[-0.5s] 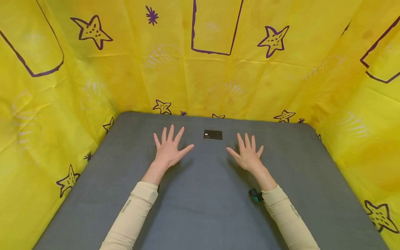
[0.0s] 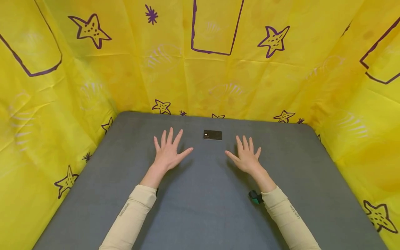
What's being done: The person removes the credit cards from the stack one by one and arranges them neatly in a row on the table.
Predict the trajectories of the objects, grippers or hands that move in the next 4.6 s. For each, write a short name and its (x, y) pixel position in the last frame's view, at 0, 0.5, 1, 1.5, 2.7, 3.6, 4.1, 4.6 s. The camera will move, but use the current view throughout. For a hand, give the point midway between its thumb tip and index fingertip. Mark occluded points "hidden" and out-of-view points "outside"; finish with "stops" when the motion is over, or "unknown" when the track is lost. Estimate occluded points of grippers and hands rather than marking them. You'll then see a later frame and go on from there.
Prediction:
left hand: (184, 139) (183, 142) (185, 142) (190, 144) (200, 138) (204, 136) stops
right hand: (230, 144) (231, 147) (232, 147) (228, 147) (220, 137) stops

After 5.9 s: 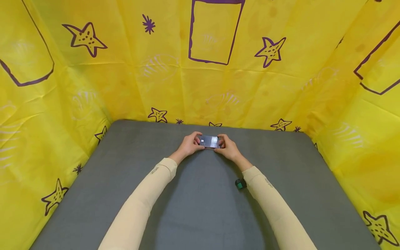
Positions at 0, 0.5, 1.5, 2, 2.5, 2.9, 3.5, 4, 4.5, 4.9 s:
black chip card: (209, 142) (206, 144) (186, 160) (173, 167) (162, 171) (154, 173) (147, 172) stops
left hand: (201, 142) (198, 145) (177, 160) (163, 168) (151, 172) (143, 174) (137, 173) stops
right hand: (214, 143) (212, 146) (194, 161) (181, 169) (169, 174) (161, 175) (154, 175) stops

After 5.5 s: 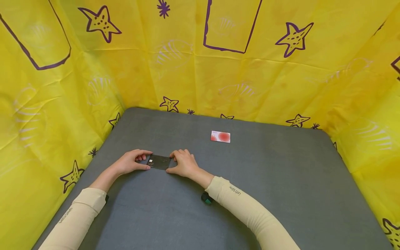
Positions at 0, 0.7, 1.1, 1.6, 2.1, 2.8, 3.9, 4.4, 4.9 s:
left hand: (147, 162) (154, 159) (164, 157) (174, 157) (187, 156) (202, 150) (209, 139) stops
right hand: (165, 165) (171, 163) (177, 162) (187, 161) (201, 156) (217, 153) (225, 141) stops

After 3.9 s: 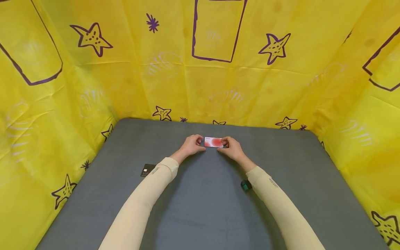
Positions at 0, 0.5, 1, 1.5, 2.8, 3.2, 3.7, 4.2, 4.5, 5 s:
red and white card: (214, 142) (214, 142) (214, 143) (214, 142) (214, 142) (211, 143) (208, 147) (203, 154) (201, 158) (195, 165)
left hand: (202, 145) (204, 144) (205, 143) (205, 143) (204, 142) (202, 144) (198, 148) (193, 155) (191, 160) (184, 167)
right hand: (218, 146) (219, 145) (219, 145) (218, 144) (219, 144) (217, 146) (214, 150) (209, 157) (207, 161) (201, 167)

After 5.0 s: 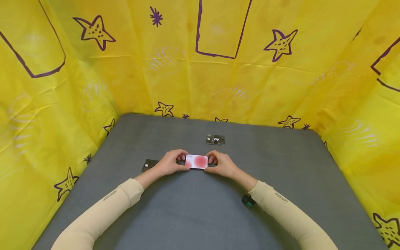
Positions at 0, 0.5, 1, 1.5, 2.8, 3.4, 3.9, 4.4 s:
red and white card: (196, 162) (189, 167) (184, 169) (180, 169) (177, 169) (177, 170) (177, 170) (179, 173)
left hand: (186, 164) (179, 169) (172, 171) (168, 171) (165, 170) (165, 170) (166, 171) (176, 169)
right hand: (203, 165) (196, 171) (191, 174) (186, 174) (183, 173) (183, 173) (184, 173) (188, 172)

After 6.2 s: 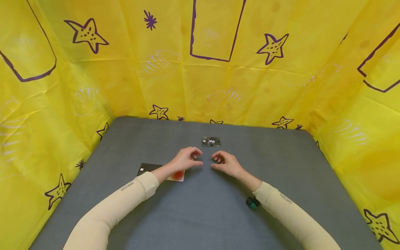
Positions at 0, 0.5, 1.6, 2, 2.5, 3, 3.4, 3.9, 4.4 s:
left hand: (200, 160) (201, 153) (200, 144) stops
right hand: (210, 163) (213, 156) (217, 145) stops

